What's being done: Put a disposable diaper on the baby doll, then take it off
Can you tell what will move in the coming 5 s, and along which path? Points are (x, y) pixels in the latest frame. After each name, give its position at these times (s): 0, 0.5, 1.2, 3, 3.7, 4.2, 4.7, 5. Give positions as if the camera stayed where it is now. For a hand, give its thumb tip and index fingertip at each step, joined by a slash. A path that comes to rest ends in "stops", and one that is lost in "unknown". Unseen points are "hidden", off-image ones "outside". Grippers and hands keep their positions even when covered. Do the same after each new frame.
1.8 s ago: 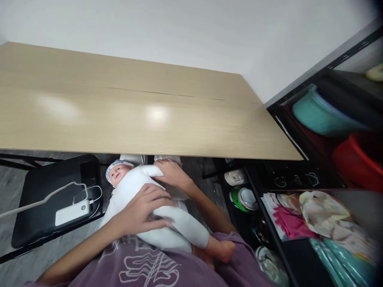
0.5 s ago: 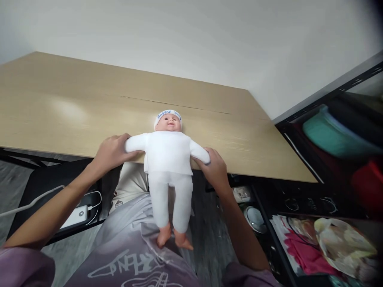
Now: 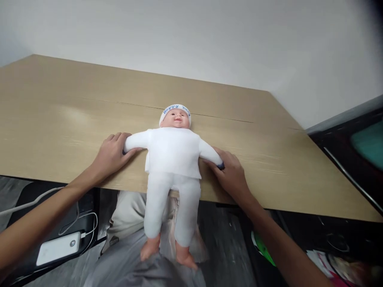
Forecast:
baby doll in white outfit: (173, 166) (174, 121) (173, 107) (173, 102) stops
white disposable diaper: (172, 223) (172, 223) hidden (180, 226) (172, 237) (168, 228) (170, 224) (166, 218)
left hand: (141, 149)/(133, 139) (148, 110)/(140, 102) (142, 105)/(137, 94) (176, 206)/(167, 205) (171, 258)/(152, 213) (164, 230)/(151, 201) (165, 222)/(156, 199) (161, 225)/(158, 203)
right hand: (207, 159)/(208, 149) (199, 120)/(202, 113) (199, 114)/(203, 105) unknown

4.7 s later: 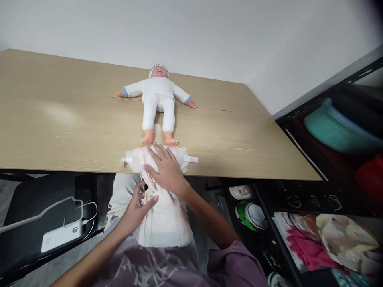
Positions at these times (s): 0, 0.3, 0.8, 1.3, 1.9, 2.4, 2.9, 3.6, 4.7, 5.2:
baby doll in white outfit: (159, 95) (159, 95) (159, 95) (161, 96) (169, 88) (174, 79) (168, 82) (159, 93) (159, 104) (159, 104)
white disposable diaper: (163, 197) (159, 192) (157, 179) (158, 173) (162, 159) (158, 126) (156, 123) (158, 120) (157, 117) (160, 97)
left hand: (158, 194)/(150, 180) (155, 196)/(151, 183) (141, 134)/(154, 126) (168, 138)/(172, 136) (177, 101)/(183, 90) (178, 92)/(182, 82) (177, 96)/(180, 86) (154, 124)/(162, 111) (146, 124)/(147, 124) (156, 79)/(150, 87)
right hand: (143, 165)/(146, 148) (144, 162)/(148, 145) (144, 161)/(149, 144) (146, 163)/(149, 146) (145, 134)/(147, 122) (147, 101)/(147, 98) (160, 111)/(158, 112) (177, 122)/(168, 116) (171, 127)/(167, 127) (170, 85)/(171, 95)

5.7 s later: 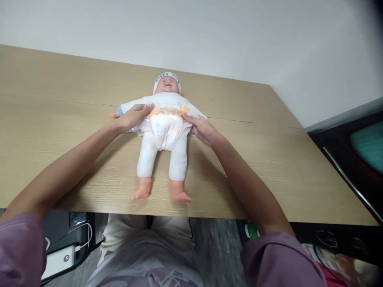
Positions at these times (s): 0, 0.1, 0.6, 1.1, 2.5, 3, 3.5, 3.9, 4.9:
white disposable diaper: (166, 128) (166, 128) (167, 136) (167, 136) (164, 130) (158, 132) (163, 133) (163, 133) (165, 130)
left hand: (157, 102)/(149, 117) (156, 105)/(145, 117) (191, 122)/(186, 116) (188, 136)/(188, 118) (140, 120)/(135, 119) (134, 122)/(125, 128) (157, 104)/(151, 116) (155, 111)/(149, 115) (163, 149)/(150, 144)
right hand: (181, 114)/(180, 116) (184, 118)/(185, 123) (193, 133)/(199, 133) (194, 131)/(200, 138) (182, 130)/(172, 116) (148, 120)/(147, 107) (150, 115)/(147, 100) (155, 112)/(149, 100) (168, 150)/(171, 148)

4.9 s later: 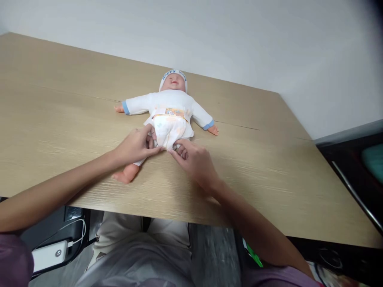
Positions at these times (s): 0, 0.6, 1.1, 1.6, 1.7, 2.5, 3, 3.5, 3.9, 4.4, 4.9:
left hand: (166, 148)/(152, 142) (161, 148)/(155, 148) (161, 148)/(153, 148) (160, 145)/(147, 132) (161, 145)/(150, 135) (162, 140)/(157, 146) (162, 140)/(157, 143) (161, 136)/(157, 139) (160, 136)/(156, 140) (159, 137)/(152, 138) (147, 111)/(140, 100)
right hand: (171, 150)/(174, 148) (170, 157)/(169, 149) (170, 157)/(173, 148) (177, 148)/(185, 144) (177, 148)/(182, 145) (174, 148)/(176, 148) (172, 148)/(175, 151) (175, 147)/(179, 151) (176, 148)/(180, 150) (180, 146)/(180, 148) (196, 120)/(202, 108)

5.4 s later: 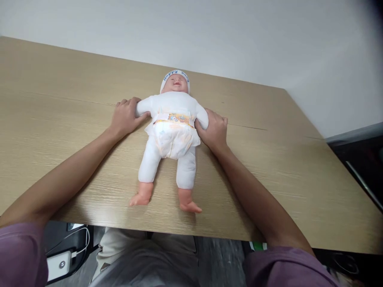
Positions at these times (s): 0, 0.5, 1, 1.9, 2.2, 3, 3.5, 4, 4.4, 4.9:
baby doll in white outfit: (173, 121) (198, 155) outside outside outside outside outside outside outside outside
white disposable diaper: (173, 136) (208, 170) outside outside outside outside outside (192, 238) (179, 233) (189, 242)
left hand: (149, 114)/(141, 105) (152, 149)/(132, 133) outside outside outside outside/(204, 285) outside/(207, 275) outside outside outside
right hand: (197, 120)/(200, 111) (210, 136)/(206, 125) (187, 283)/(177, 257) (186, 275)/(180, 263) (191, 249)/(185, 239) outside outside (196, 270)/(200, 271) (183, 237)/(194, 232) (198, 208)/(197, 203)

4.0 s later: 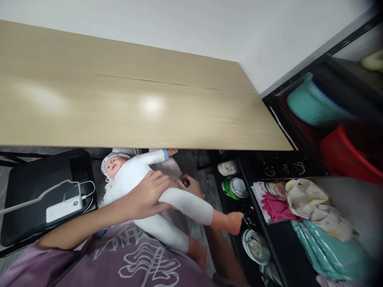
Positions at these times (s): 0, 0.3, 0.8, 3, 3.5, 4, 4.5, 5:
baby doll in white outfit: (145, 191) (143, 197) (144, 198) (140, 199) (140, 198) (141, 197) (141, 200) (140, 203)
white disposable diaper: (172, 170) (163, 170) (172, 177) hidden hidden hidden (163, 173) (163, 173)
left hand: (177, 205)/(176, 190) (173, 218)/(175, 201) (175, 220)/(175, 201) (172, 221)/(175, 204) (173, 220)/(174, 202) (174, 220)/(175, 203) (175, 221)/(175, 204) (110, 214)/(113, 214)
right hand: (174, 183)/(178, 186) (166, 169)/(174, 167) (176, 153)/(176, 152) unknown

